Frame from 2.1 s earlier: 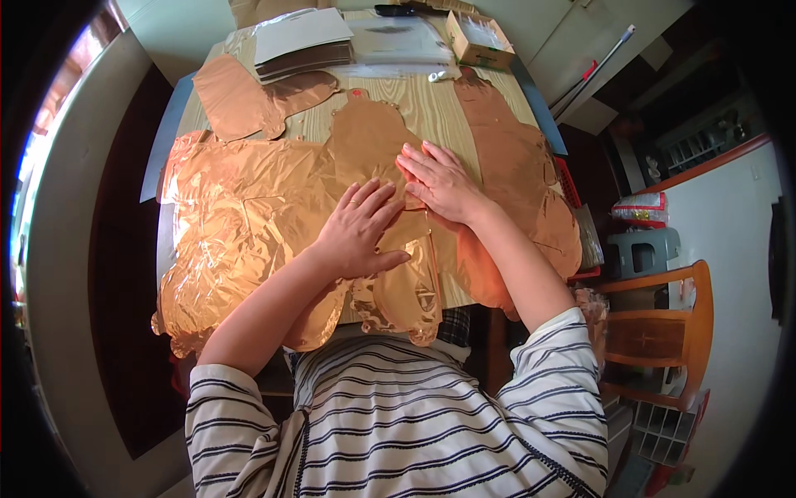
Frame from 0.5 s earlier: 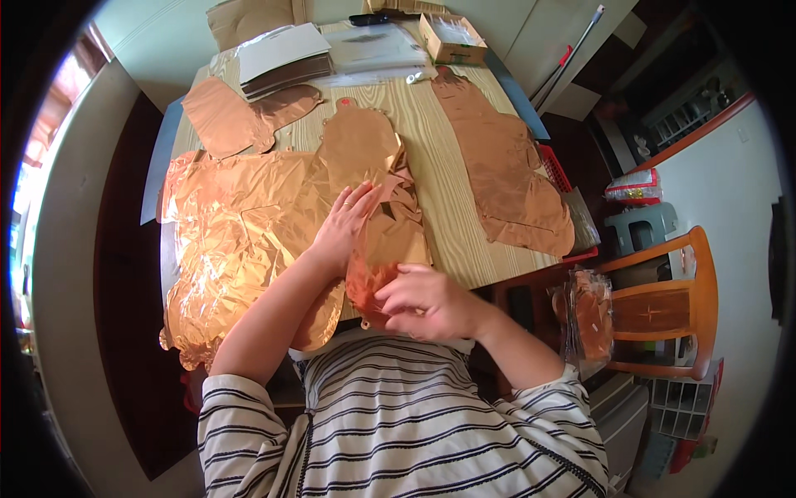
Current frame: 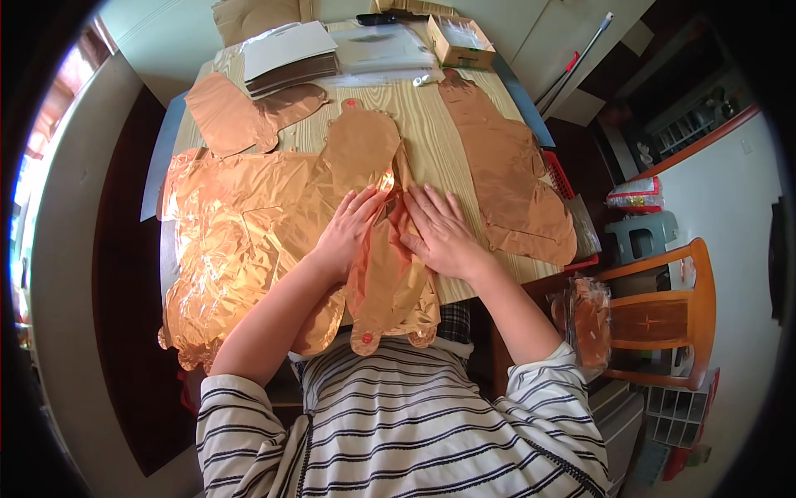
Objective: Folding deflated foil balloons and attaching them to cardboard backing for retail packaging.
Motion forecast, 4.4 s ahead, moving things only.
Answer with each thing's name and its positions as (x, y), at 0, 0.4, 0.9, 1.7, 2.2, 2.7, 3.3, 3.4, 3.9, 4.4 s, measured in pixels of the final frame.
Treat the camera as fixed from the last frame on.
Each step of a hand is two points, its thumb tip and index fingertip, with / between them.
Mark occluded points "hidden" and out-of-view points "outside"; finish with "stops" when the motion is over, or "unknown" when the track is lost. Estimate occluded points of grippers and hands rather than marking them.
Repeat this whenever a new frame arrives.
left hand: (381, 256)/(387, 197) (380, 189)/(387, 166) (401, 171)/(403, 152) (363, 179)/(354, 160) (362, 181)/(354, 158) (395, 182)/(398, 160) (393, 165)/(387, 144) (385, 158)/(378, 136) (305, 356)/(312, 367) (394, 326)/(401, 312)

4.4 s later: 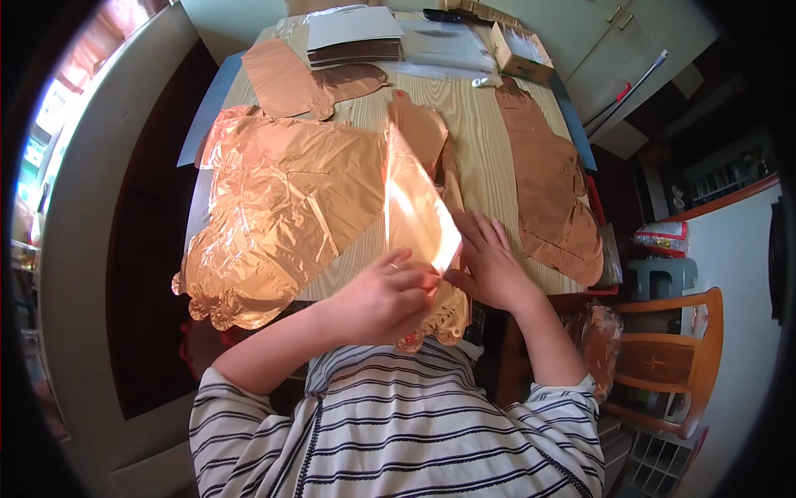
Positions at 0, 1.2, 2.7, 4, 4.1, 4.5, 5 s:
rose-gold foil letter balloon: (420, 218) (427, 207) (426, 211) (427, 189) (427, 191) (430, 202) (430, 202)
cardboard backing card with FALL print: (353, 26) (353, 26) (353, 26) (354, 20) (354, 20) (396, 33) (442, 123)
left hand: (420, 310)/(430, 297) (396, 236)/(406, 203) (411, 248)/(402, 184) (324, 49)/(324, 49) (323, 46)/(323, 47) (355, 57)/(357, 52) (358, 127)/(370, 116)
right hand: (455, 270)/(454, 223) (402, 272)/(406, 257) (398, 311)/(395, 289) (458, 213)/(456, 199) (459, 212)/(457, 199) (480, 168)/(476, 162) (504, 143)/(495, 141)

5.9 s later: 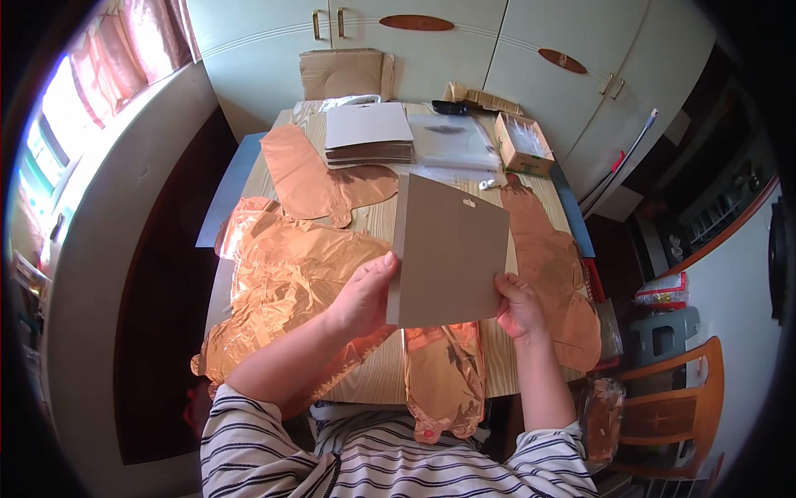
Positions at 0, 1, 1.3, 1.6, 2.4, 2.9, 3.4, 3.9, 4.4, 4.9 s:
rose-gold foil letter balloon: (444, 342) (444, 342) (444, 342) (433, 361) (442, 398) (442, 398) (442, 382) (444, 362) (488, 331) (457, 359)
cardboard backing card with FALL print: (453, 255) (509, 277) (555, 272) (454, 342) (453, 360) (451, 359) (447, 359) (454, 374) (498, 363) (460, 378)
cardboard backing card: (394, 255) (367, 125) (368, 133) stops
left hand: (391, 252)/(419, 262) (355, 141)/(340, 126) (398, 344)/(405, 317) (420, 423)/(420, 389) (392, 384)/(408, 364) (393, 400)/(417, 378) (400, 386)/(400, 373) (406, 407)/(405, 373) (446, 423)/(458, 398) (421, 415)/(436, 402)
right hand: (498, 273)/(494, 278) (558, 317)/(557, 299) (565, 327)/(582, 297) (410, 374)/(408, 345) (471, 406)/(464, 393) (475, 397)/(469, 382) (472, 380)/(488, 349) (449, 411)/(446, 395) (519, 376)/(510, 371) (476, 399)/(470, 399)

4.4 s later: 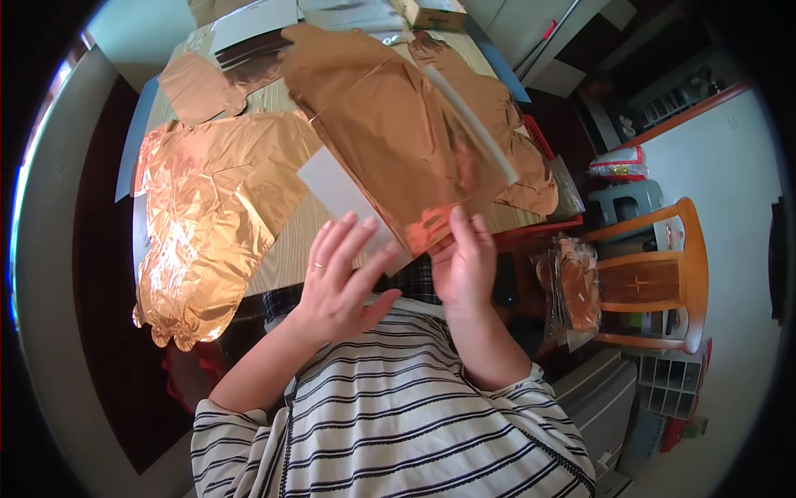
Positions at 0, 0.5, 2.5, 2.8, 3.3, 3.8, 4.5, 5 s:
rose-gold foil letter balloon: (392, 143) (367, 198) (364, 204) (367, 205) (357, 202) (359, 191) (369, 189) (362, 187)
cardboard backing card with FALL print: (408, 172) (373, 215) (370, 226) (374, 227) (365, 225) (373, 211) (379, 208) (366, 206)
left hand: (387, 287)/(385, 247) (359, 287)/(369, 264) (322, 282)/(330, 253) (334, 292)/(347, 261) (353, 297)/(364, 278) (358, 277)/(370, 260) (345, 277)/(352, 262) (338, 277)/(350, 259)
right hand: (459, 211)/(447, 208) (418, 254)/(413, 258) (401, 259)/(392, 244) (405, 269)/(392, 250) (414, 267)/(400, 248) (407, 250)/(397, 231) (407, 243)/(401, 229) (426, 240)/(418, 218)

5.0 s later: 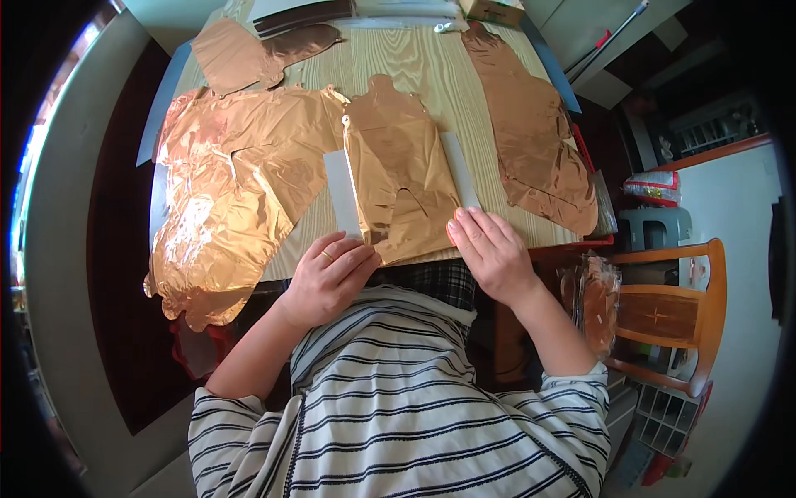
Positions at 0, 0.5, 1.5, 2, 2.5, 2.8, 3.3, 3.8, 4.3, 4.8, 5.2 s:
rose-gold foil letter balloon: (398, 177) (398, 170) (405, 170) (403, 197) (397, 201) (394, 185) (396, 196) (409, 207) (408, 221) (424, 227) (417, 244)
cardboard backing card with FALL print: (402, 202) (399, 198) (404, 195) (400, 224) (502, 136) (455, 222) (398, 237) (403, 260) (401, 272) (415, 290) (414, 292)
left hand: (363, 273)/(377, 257) (368, 242)/(371, 225) (401, 147)/(402, 96) (390, 280)/(406, 241) (379, 271)/(392, 247) (378, 258)/(388, 227) (403, 299)/(408, 243) (331, 224)/(303, 186) (360, 252)/(328, 188) (367, 271)/(350, 189) (364, 253)/(347, 185)
right hand: (459, 245)/(454, 222) (396, 295)/(372, 262) (395, 293)/(368, 259) (478, 266)/(475, 274) (533, 188)/(524, 190) (487, 248)/(479, 249) (459, 260)/(450, 255) (475, 278)/(468, 265) (460, 302)/(455, 282) (477, 251)/(468, 226) (475, 248)/(467, 230)

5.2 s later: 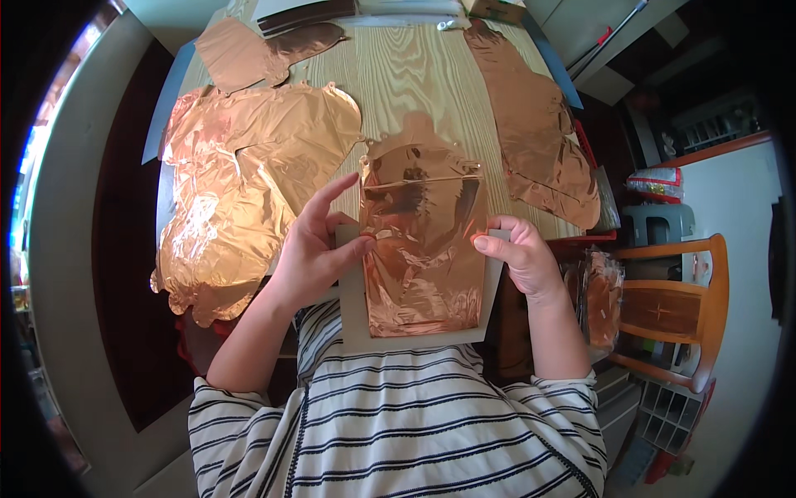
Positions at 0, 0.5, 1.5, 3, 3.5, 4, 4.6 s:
rose-gold foil letter balloon: (422, 237) (427, 250) (428, 339) (424, 229) (419, 232) (418, 230) (419, 210)
cardboard backing card with FALL print: (419, 284) (423, 287) (428, 346) (420, 239) (420, 239) (420, 238) (421, 220)
left hand: (370, 246)/(353, 180) (367, 247)/(370, 219) (359, 316)/(352, 307) (409, 218)/(416, 173) (394, 184)/(389, 184) (395, 181)/(389, 174) (397, 160)/(386, 148)
right hand: (479, 240)/(471, 222) (482, 236)/(489, 198) (498, 319)/(500, 309) (461, 268)/(455, 266) (474, 261)/(471, 248) (472, 261)/(474, 249) (466, 241)/(472, 234)

